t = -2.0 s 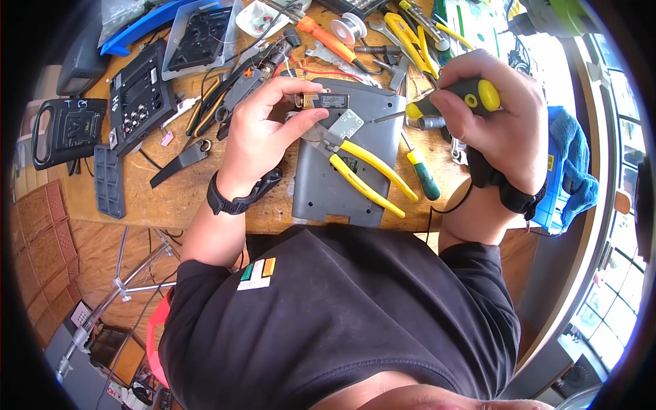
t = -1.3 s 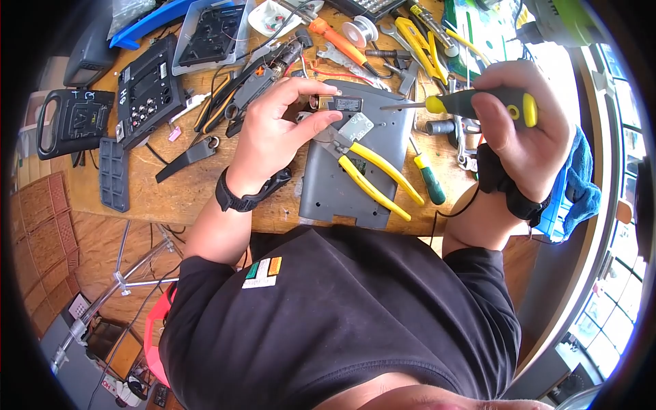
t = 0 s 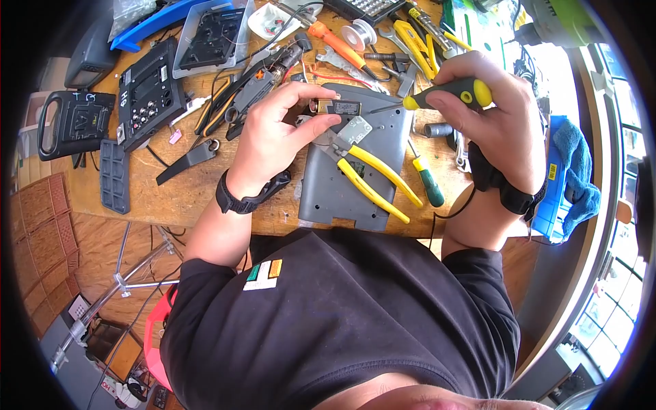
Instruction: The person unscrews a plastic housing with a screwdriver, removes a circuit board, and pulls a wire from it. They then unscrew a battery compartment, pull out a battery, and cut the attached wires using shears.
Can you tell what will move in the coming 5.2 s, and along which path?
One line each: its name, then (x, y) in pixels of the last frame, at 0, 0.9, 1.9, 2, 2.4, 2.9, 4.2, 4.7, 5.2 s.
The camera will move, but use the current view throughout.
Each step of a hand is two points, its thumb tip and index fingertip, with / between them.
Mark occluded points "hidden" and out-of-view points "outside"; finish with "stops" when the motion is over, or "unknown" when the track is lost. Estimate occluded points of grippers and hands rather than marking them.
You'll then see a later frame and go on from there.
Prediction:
9V battery with attached wires: (338, 108) (338, 107) (339, 107) (339, 107) (340, 107) (328, 103) (312, 116) (315, 111) (310, 112)
large green and yellow screwdriver: (436, 97) (435, 98) (435, 98) (434, 98) (433, 99) (431, 99) (421, 100) stops
left hand: (335, 121)/(331, 96) (334, 121)/(330, 95) (335, 122)/(332, 95) (335, 122)/(332, 95) (335, 122)/(332, 96) (329, 116)/(325, 92) (322, 129)/(312, 100) (331, 131)/(286, 63) (325, 127)/(301, 97)

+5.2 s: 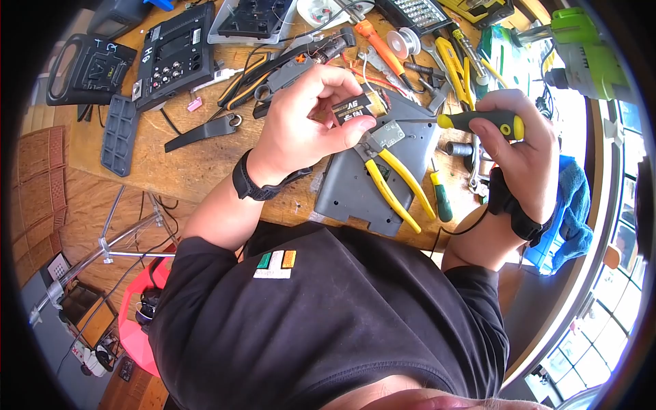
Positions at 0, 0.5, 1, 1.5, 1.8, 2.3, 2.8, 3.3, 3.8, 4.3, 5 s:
9V battery with attached wires: (359, 108) (357, 106) (355, 97) (353, 100) (351, 100) (349, 97) (346, 93) (343, 90) (344, 90) (307, 66) (319, 60)
large green and yellow screwdriver: (467, 122) (467, 122) (522, 112) (530, 115) (524, 116) (517, 120) (511, 122) stops
left hand: (370, 126)/(353, 90) (371, 125)/(350, 90) (367, 116)/(344, 83) (366, 117)/(340, 78) (367, 117)/(335, 81) (361, 113)/(332, 84) (360, 107)/(328, 82) (360, 104)/(326, 81) (354, 100)/(329, 77) (287, 49)/(320, 51) (282, 47)/(340, 44)
right hand: (467, 123)/(484, 105) (467, 123)/(485, 107) (541, 122)/(549, 105) (546, 139)/(532, 108) (539, 135)/(519, 111) (530, 134)/(515, 123) (527, 130)/(508, 123) (527, 130)/(509, 106) (528, 130)/(510, 102) (527, 131)/(510, 103) (526, 131)/(508, 107)

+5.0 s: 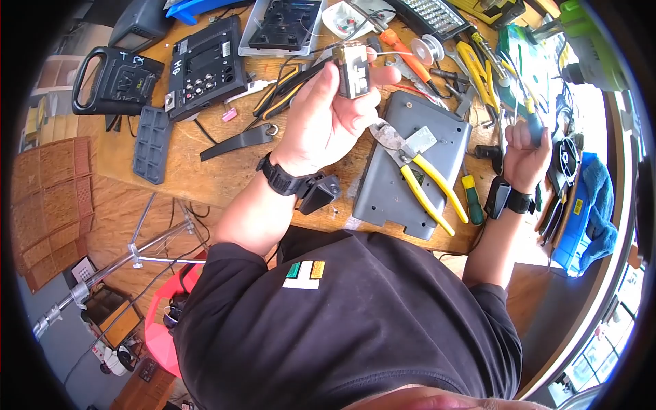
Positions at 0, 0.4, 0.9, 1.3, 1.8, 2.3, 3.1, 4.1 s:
9V battery with attached wires: (354, 71) (356, 74) (360, 88) (362, 88) (362, 87) (363, 88) (366, 85) (350, 78)
left hand: (318, 59)/(371, 55) (325, 78)/(365, 55) (345, 101)/(365, 58) (349, 105)/(362, 58) (351, 106)/(360, 58) (354, 106)/(365, 61) (360, 104)/(364, 59) (343, 91)/(346, 61)

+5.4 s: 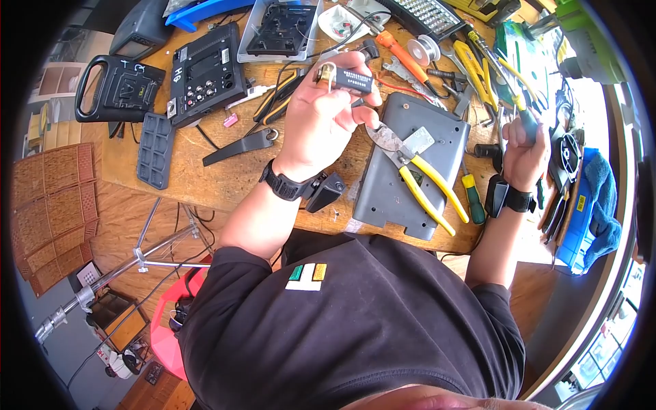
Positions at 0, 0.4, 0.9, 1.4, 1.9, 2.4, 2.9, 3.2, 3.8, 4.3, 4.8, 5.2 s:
9V battery with attached wires: (346, 79) (353, 86) (356, 89) (356, 89) (356, 89) (355, 89) (357, 89) (358, 90) (359, 89) (360, 89) (357, 87) (388, 110)
large green and yellow screwdriver: (525, 116) (525, 116) (525, 117) (525, 118) (525, 117) (525, 117) (524, 117) (524, 117) (524, 117) (524, 117) (524, 118) (517, 143)
left hand: (341, 90)/(352, 54) (350, 97)/(345, 61) (355, 103)/(348, 71) (356, 103)/(351, 73) unknown
right hand: (544, 125)/(524, 106) (543, 125)/(524, 107) (544, 125)/(524, 107) (543, 125)/(523, 106) (543, 125)/(524, 106) (542, 125)/(523, 106) (542, 125)/(523, 107) (542, 125)/(522, 106) (542, 125)/(523, 106) (541, 126)/(523, 107) (541, 127)/(525, 109) (540, 153)/(526, 133)

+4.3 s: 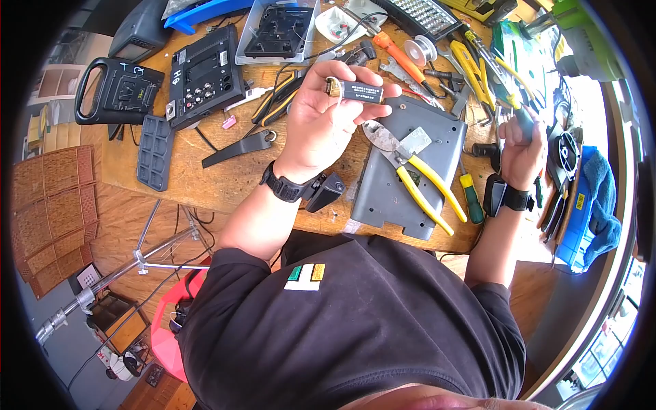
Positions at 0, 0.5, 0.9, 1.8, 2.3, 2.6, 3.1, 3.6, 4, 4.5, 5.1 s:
9V battery with attached wires: (356, 90) (353, 88) (384, 111) (341, 81) (348, 91) (351, 98) (334, 132) (315, 151) (298, 171) (300, 167) (282, 180)
large green and yellow screwdriver: (522, 116) (522, 116) (515, 141) (515, 116) (518, 112) (524, 114) (557, 127) (532, 153) (527, 156) (527, 147) (502, 148)
left hand: (351, 100)/(352, 75) (366, 108)/(360, 72) (383, 126)/(390, 93) (349, 96)/(344, 66) (337, 86)/(354, 79) (330, 87)/(352, 86) (323, 119)/(328, 124) (313, 136)/(317, 142) (292, 159)/(299, 161) (297, 161)/(302, 159) (283, 184)/(285, 173)
right hand: (539, 124)/(520, 105) (538, 125)/(522, 108) (537, 151)/(523, 132) (533, 122)/(524, 112) (533, 120)/(526, 112) (537, 121)/(532, 113) (563, 140)/(559, 125) (533, 166)/(539, 148) (528, 173)/(535, 151) (530, 160)/(531, 142) (512, 162)/(513, 144)

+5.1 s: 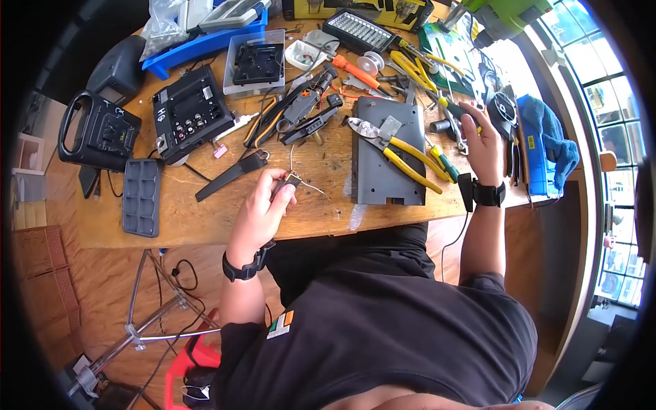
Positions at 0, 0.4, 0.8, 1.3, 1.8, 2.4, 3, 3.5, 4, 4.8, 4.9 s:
large green and yellow screwdriver: (453, 109) (440, 119) (436, 127) stops
thin screwdriver with dark green handle: (493, 143) (493, 143) (493, 143) (493, 143) (493, 143) (493, 143) (493, 143) (493, 143) (494, 141) (508, 143) (509, 143)
left hand: (291, 187)/(288, 180) (295, 191)/(289, 184) (297, 190)/(289, 182) (296, 180)/(286, 169) (289, 177)/(282, 169) stops
right hand: (464, 117)/(460, 107) (447, 126)/(448, 115) (440, 140)/(446, 124) (444, 152)/(449, 136) (501, 167)/(514, 175) (506, 284)/(528, 263) (525, 153)/(531, 158) (485, 137)/(492, 132) (485, 137)/(491, 137) (505, 142)/(505, 136) (505, 144)/(508, 135)

